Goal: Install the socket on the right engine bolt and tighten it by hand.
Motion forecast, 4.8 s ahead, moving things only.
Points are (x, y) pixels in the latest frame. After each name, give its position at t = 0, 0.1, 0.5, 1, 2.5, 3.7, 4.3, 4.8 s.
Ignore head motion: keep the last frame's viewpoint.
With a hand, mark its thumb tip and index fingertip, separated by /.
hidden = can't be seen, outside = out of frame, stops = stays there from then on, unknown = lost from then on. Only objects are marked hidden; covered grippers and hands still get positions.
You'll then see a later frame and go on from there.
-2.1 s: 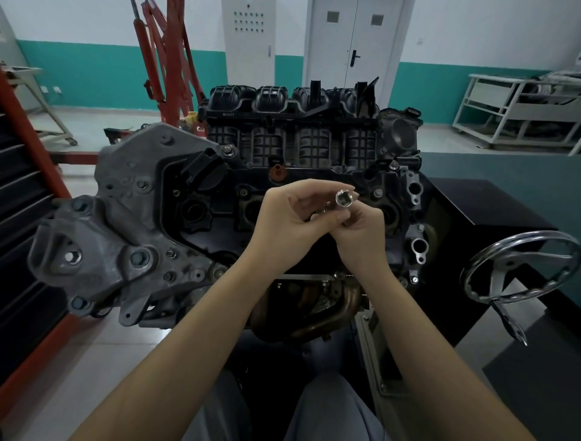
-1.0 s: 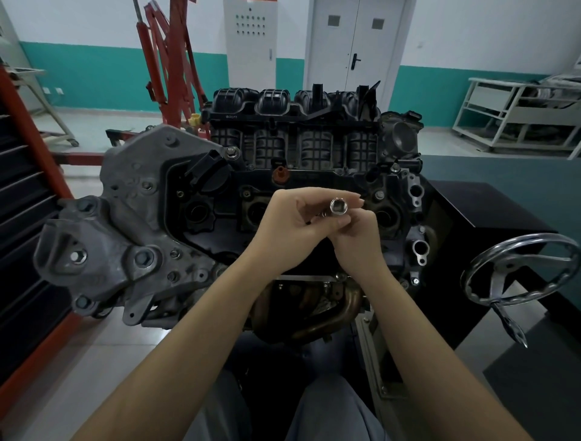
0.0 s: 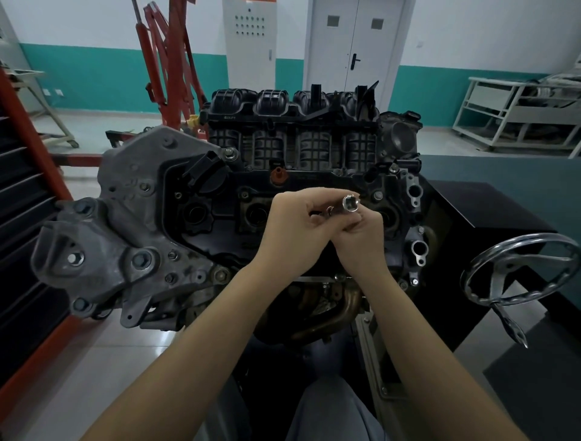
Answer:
chrome socket extension tool: (350, 204) (350, 202) (348, 201) (332, 203) (338, 206) (336, 203) stops
left hand: (350, 215)/(357, 193) (347, 213)/(354, 186) (344, 210)/(354, 188) (341, 213)/(351, 186) (340, 217)/(353, 197) (337, 216)/(350, 189) (345, 215)/(346, 196) (340, 212)/(351, 194)
right hand: (315, 217)/(319, 212) (320, 218)/(319, 216) (320, 217)/(318, 212) (316, 216)/(312, 216) (314, 216)/(313, 204) (313, 215)/(312, 203) (313, 215)/(311, 206) (316, 214)/(313, 208)

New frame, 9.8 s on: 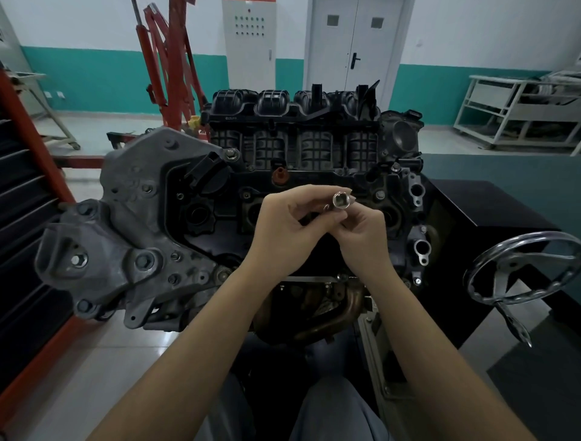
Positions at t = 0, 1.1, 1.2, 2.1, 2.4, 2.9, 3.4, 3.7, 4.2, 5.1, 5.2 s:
left hand: (340, 213)/(349, 187) (342, 210)/(347, 188) (342, 212)/(347, 187) (345, 219)/(347, 196) (341, 216)/(349, 192) (348, 216)/(350, 194) (342, 211)/(351, 193) (344, 214)/(348, 192) (342, 216)/(349, 197) (345, 220)/(351, 194) (349, 221)/(350, 203)

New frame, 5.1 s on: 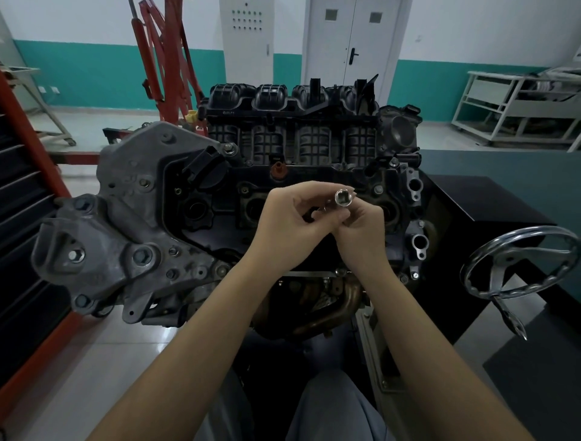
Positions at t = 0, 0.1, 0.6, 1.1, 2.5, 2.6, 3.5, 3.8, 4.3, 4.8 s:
left hand: (343, 214)/(349, 188) (347, 215)/(348, 197) (340, 209)/(349, 190) (341, 212)/(350, 187) (348, 210)/(352, 191) (344, 212)/(352, 190) (342, 216)/(349, 194) (343, 217)/(352, 194) (347, 222)/(355, 200) (349, 217)/(351, 202)

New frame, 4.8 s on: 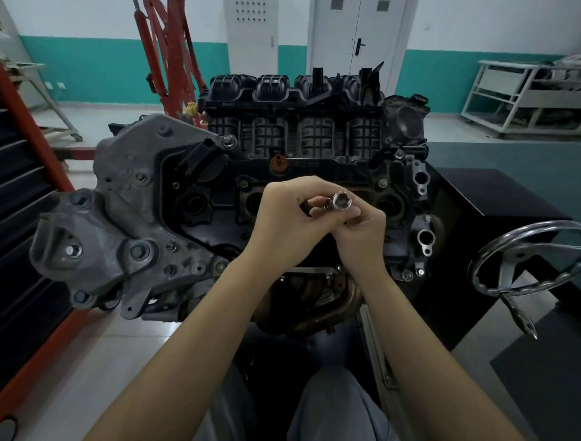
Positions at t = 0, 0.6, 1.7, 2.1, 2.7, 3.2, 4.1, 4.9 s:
left hand: (350, 211)/(353, 196) (344, 215)/(353, 191) (355, 216)/(352, 195) (352, 219)/(352, 196) (348, 208)/(354, 186) (348, 207)/(356, 182) (353, 209)/(360, 191) (351, 213)/(356, 188)

